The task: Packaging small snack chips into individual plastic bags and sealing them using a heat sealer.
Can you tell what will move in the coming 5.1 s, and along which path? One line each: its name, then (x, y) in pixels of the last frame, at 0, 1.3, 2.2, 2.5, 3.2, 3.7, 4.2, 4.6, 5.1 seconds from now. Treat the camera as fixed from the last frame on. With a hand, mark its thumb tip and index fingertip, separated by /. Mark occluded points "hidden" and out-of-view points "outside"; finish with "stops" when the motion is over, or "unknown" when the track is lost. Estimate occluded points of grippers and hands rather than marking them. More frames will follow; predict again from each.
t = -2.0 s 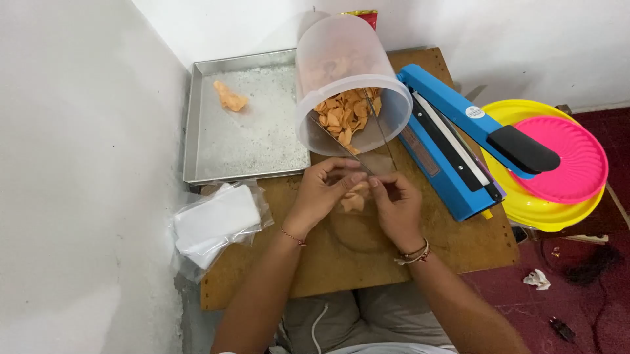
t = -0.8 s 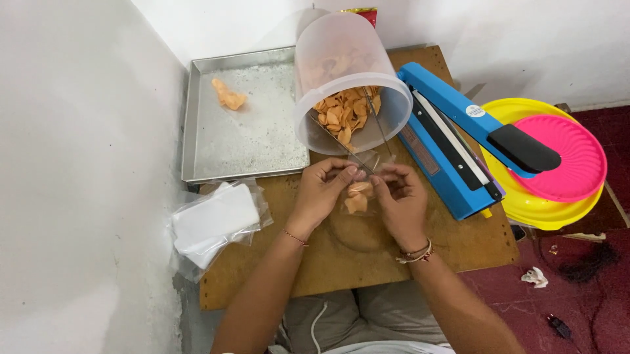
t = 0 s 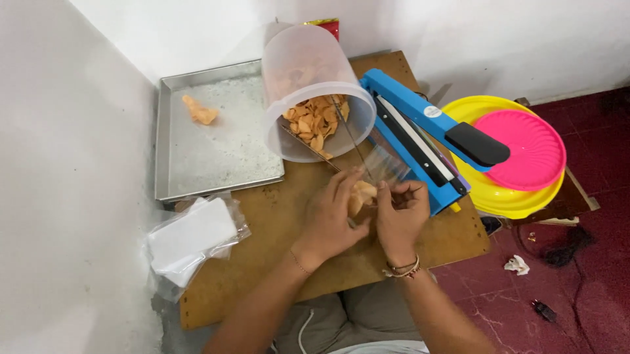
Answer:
small clear bag of chips: (366, 191) (405, 160) (404, 158) stops
left hand: (368, 220)/(361, 172) (401, 181)/(401, 139) (399, 177)/(399, 137) stops
right hand: (387, 183)/(401, 190) (530, 198)/(536, 193) (442, 114)/(435, 103) (443, 117)/(438, 98) (443, 132)/(439, 106) (443, 138)/(440, 111) (447, 133)/(443, 103) (444, 138)/(440, 109) (441, 143)/(440, 115)

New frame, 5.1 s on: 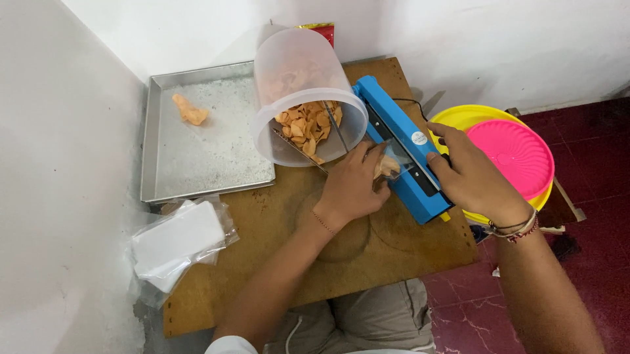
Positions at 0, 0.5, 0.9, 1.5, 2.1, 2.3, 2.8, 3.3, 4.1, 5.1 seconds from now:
small clear bag of chips: (389, 165) (388, 166) (388, 165) (386, 165) (385, 166) (385, 166) (385, 166) (385, 166) (387, 165) (346, 179)
left hand: (386, 184)/(385, 143) (385, 185)/(385, 143) (383, 183)/(382, 144) (382, 190)/(378, 144) (385, 188)/(377, 152) (383, 184)/(376, 156) (379, 182)/(376, 158) (387, 189)/(375, 156) (381, 185)/(377, 158) (327, 176)/(329, 176)
right hand: (429, 153)/(429, 125) (431, 155)/(430, 128) (430, 157)/(429, 129) (428, 157)/(431, 129) (424, 153)/(429, 130) (424, 152)/(431, 129) (429, 149)/(436, 127) (430, 146)/(439, 124) (504, 117)/(483, 95) (477, 140)/(465, 116)

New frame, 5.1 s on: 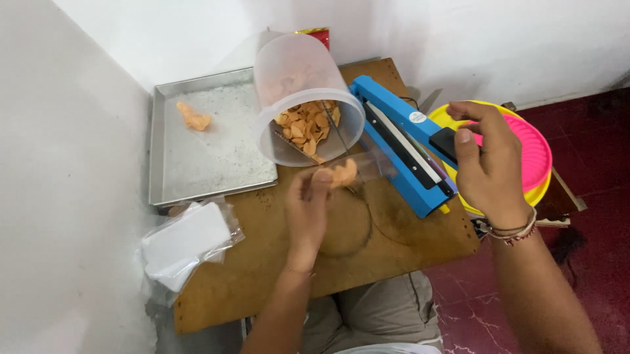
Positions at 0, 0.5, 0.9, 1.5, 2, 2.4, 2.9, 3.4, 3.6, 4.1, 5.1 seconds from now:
small clear bag of chips: (344, 174) (331, 227) (325, 239) (262, 228) (177, 145) (193, 133) (173, 112) (168, 119) (173, 125) (167, 123) (167, 123)
small clear bag of chips: (194, 118) (194, 118) (194, 118) (194, 118) (194, 118) (194, 118) (194, 118) (194, 118) (194, 118) (187, 105) (179, 98)
left hand: (325, 172)/(328, 172) (306, 232)/(318, 222) (308, 237)/(295, 210) (237, 212)/(244, 216) (142, 111)/(155, 122) (175, 106)/(179, 108) (152, 86)/(147, 77) (151, 93)/(132, 79) (146, 92)/(124, 69) (208, 131)/(208, 120) (155, 59)/(142, 45)
right hand: (464, 129)/(453, 107) (362, 215)/(360, 203) (340, 221)/(339, 224) (341, 225)/(337, 225) (333, 256)/(333, 259) (328, 260)/(331, 260) (328, 259)/(328, 258) (326, 257)/(325, 257) (326, 258)/(327, 257) (327, 260)/(327, 257) (325, 264)/(329, 263)

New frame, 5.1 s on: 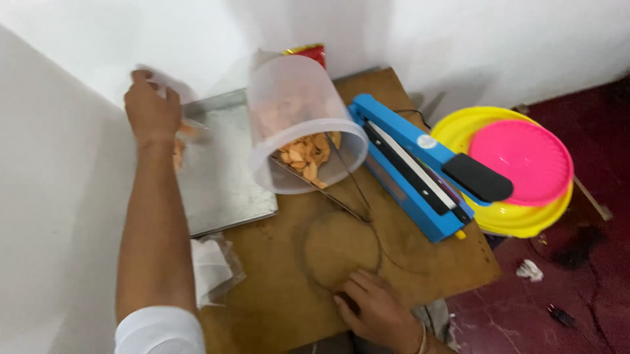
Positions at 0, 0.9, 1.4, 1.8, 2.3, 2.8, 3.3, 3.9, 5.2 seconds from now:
small clear bag of chips: (178, 153) (186, 144) (179, 140) (171, 124) (195, 140) (191, 145) stops
small clear bag of chips: (187, 129) (221, 140) stops
empty clear plastic bag: hidden hidden hidden hidden hidden hidden hidden (198, 269) (288, 215)
left hand: (165, 89)/(152, 76) (199, 155)/(172, 151) (195, 154)/(168, 154) (184, 134)/(156, 132) (201, 140)/(205, 157) (210, 270)/(202, 260) (238, 299)/(215, 261) (215, 289)/(216, 283) (295, 217)/(270, 213)
right hand: (336, 297)/(341, 295) (339, 292)/(349, 296) (337, 294)/(346, 298) (338, 295)/(346, 296) (339, 292)/(348, 297) (342, 298)/(357, 307) (339, 296)/(352, 304) (338, 297)/(351, 303) (338, 198)/(353, 168)

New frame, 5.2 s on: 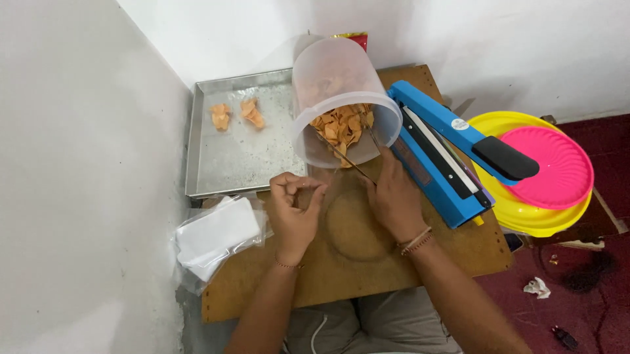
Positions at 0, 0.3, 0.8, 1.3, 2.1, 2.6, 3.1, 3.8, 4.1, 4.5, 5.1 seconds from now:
metal tongs: (360, 155) (377, 153) (386, 190) (376, 189) (365, 169) (367, 176) (384, 180) (397, 180) (387, 176) (378, 175) (379, 155)
empty clear plastic bag: (317, 183) (303, 174) (301, 173) (313, 177) (318, 176) (325, 182) (329, 184) (334, 184) (335, 185) (335, 184) (332, 167)
left hand: (323, 186)/(300, 179) (315, 184)/(309, 173) (311, 182)/(296, 183) (304, 180)/(308, 176) (317, 189)/(319, 178) (323, 190)/(321, 177) (328, 193)/(320, 184) (332, 191)/(323, 183) (336, 193)/(326, 183) (334, 191)/(325, 180) (330, 170)/(324, 162)
right hand: (364, 174)/(381, 147) (389, 187)/(394, 172) (414, 212)/(402, 231) (403, 207)/(396, 238) (386, 184)/(380, 204) (390, 190)/(383, 206) (406, 196)/(397, 204) (433, 208)/(418, 232) (423, 208)/(408, 203) (419, 213)/(406, 196) (413, 183)/(403, 178)

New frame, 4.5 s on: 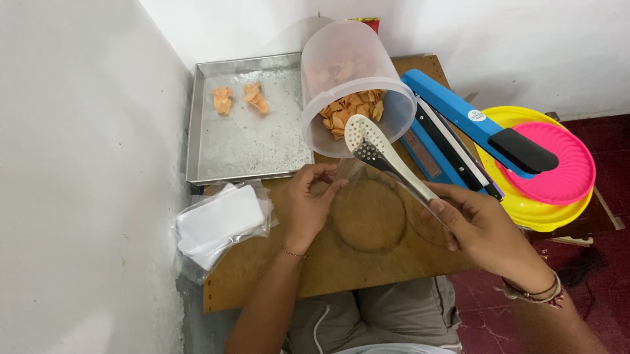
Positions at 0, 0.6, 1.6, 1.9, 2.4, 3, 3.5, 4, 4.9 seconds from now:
metal tongs: (390, 165) (391, 145) (383, 145) (378, 142) (405, 151) (375, 144) (365, 146) (375, 158) (408, 150)
empty clear plastic bag: (345, 173) (341, 156) (342, 159) (338, 156) (314, 144) (317, 149) (317, 153) (322, 155) (336, 157)
left hand: (345, 180)/(335, 169) (339, 159)/(333, 150) (339, 160)/(337, 149) (338, 158)/(333, 149) (321, 154)/(314, 147) (320, 157)/(311, 149) (316, 156)/(308, 149) (321, 156)/(312, 149) (332, 162)/(326, 154)
right hand: (433, 204)/(418, 187) (427, 173)/(415, 169) (427, 167)/(416, 158) (419, 163)/(408, 149) (439, 169)/(436, 201) (399, 153)/(397, 191) (384, 152)/(378, 175) (396, 168)/(393, 174) (444, 171)/(436, 184)

